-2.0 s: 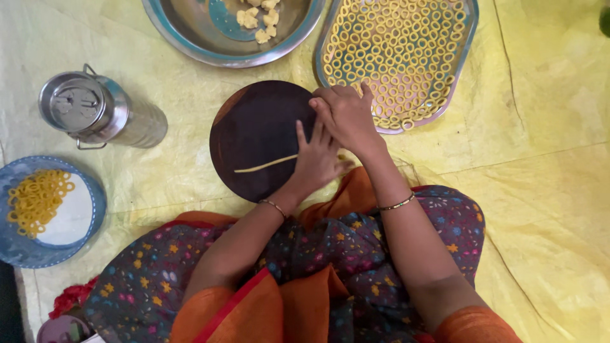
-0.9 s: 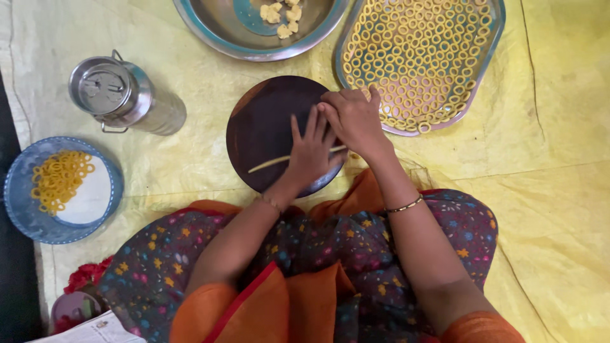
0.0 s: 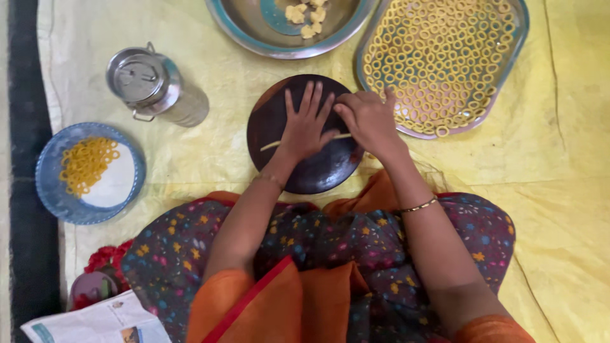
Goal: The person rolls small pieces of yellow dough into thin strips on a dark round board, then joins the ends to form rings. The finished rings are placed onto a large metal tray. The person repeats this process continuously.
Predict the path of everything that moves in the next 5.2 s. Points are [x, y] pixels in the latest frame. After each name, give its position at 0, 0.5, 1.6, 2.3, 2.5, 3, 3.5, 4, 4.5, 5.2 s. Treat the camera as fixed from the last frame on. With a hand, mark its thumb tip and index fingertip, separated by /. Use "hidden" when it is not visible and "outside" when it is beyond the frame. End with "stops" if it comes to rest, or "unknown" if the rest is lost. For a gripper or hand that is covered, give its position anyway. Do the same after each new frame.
long yellow dough strip: [307, 139] [306, 149] [309, 157] [301, 149] [303, 153] [302, 132] [304, 151] [304, 136] stops
left hand: [338, 133]/[330, 95] [316, 157]/[308, 119] [316, 177]/[311, 136] [311, 167]/[307, 124] [317, 186]/[308, 140] [314, 111]/[291, 74] [344, 168]/[333, 129] [355, 122]/[330, 87] [296, 151]/[270, 112] [302, 158]/[281, 117]
right hand: [338, 106]/[340, 104] [332, 111]/[333, 108] [330, 113]/[333, 110] [330, 112]/[332, 101] [330, 111]/[334, 97] [334, 107]/[339, 90] [352, 89]/[360, 81] [358, 89]/[365, 83] [358, 90]/[363, 85] [348, 98]/[352, 95]

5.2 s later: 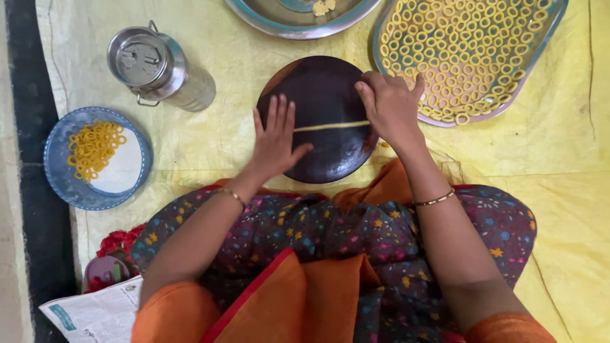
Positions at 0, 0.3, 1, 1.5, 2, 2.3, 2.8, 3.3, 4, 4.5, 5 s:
long yellow dough strip: [315, 128] [317, 134] [317, 138] [318, 140] [320, 141] [318, 137] [316, 139] [315, 132] [320, 115] [323, 124] [326, 130]
left hand: [312, 147]/[290, 104] [311, 141]/[290, 101] [299, 159]/[276, 111] [302, 166]/[270, 134] [304, 174]/[272, 141] [297, 160]/[260, 136] [298, 160]/[266, 131] [339, 154]/[315, 116] [351, 107]/[334, 65] [357, 121]/[343, 82] [365, 141]/[353, 99]
right hand: [359, 84]/[365, 80] [358, 86]/[363, 83] [357, 89]/[361, 84] [354, 90]/[358, 87] [354, 94]/[361, 92] [359, 103]/[365, 102] [390, 109]/[391, 105] [387, 85]/[387, 81] [392, 77]/[386, 72] stops

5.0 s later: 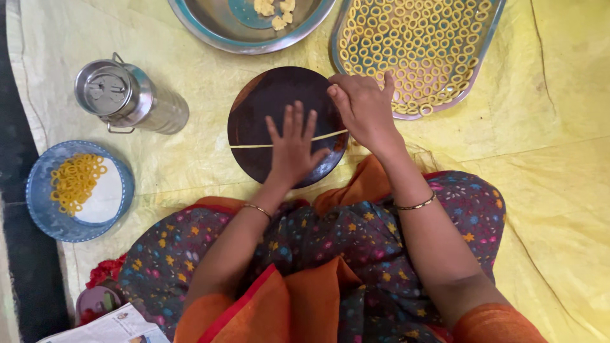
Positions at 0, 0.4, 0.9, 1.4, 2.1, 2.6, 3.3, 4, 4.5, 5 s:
long yellow dough strip: [289, 143] [285, 126] [287, 143] [288, 143] [282, 132] [281, 139] [285, 145] [287, 134] [292, 137] [296, 134]
left hand: [328, 149]/[311, 110] [323, 109]/[301, 74] [346, 140]/[333, 101] [351, 146]/[338, 106] [351, 113]/[339, 78] [361, 114]/[353, 80] [362, 144]/[347, 103] [231, 163]/[220, 153] [261, 155]/[260, 146] [266, 148]/[263, 146]
right hand: [333, 87]/[331, 83] [334, 86]/[333, 82] [334, 87]/[334, 82] [337, 84]/[336, 78] [337, 79]/[335, 72] [337, 79]/[335, 70] [336, 82]/[334, 73] [306, 138]/[302, 121] [287, 151]/[284, 138] [277, 157]/[273, 144]

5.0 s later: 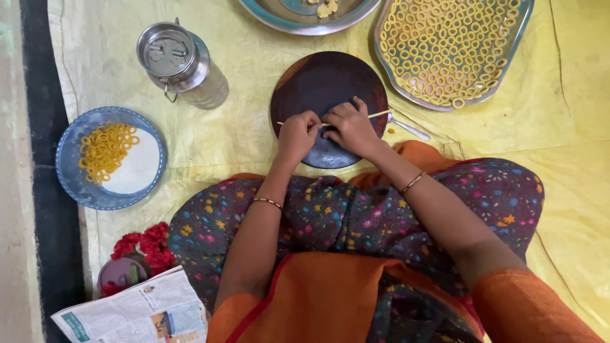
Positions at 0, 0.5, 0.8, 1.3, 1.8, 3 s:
long yellow dough strip: [334, 123] [358, 115] [362, 92] [317, 91] [312, 90] [312, 90]
short yellow dough strip: hidden [301, 125] [292, 123] [258, 108] [295, 102] [346, 111]
left hand: [320, 125]/[317, 123] [316, 124]/[317, 115] [293, 109]/[293, 101] [256, 95]/[253, 90] [295, 100]/[292, 88] [360, 114]/[350, 97]
right hand: [328, 134]/[326, 121] [334, 120]/[334, 115] [339, 89]/[342, 84] [282, 97]/[282, 77] [406, 85]/[407, 77] [401, 69]/[404, 62]

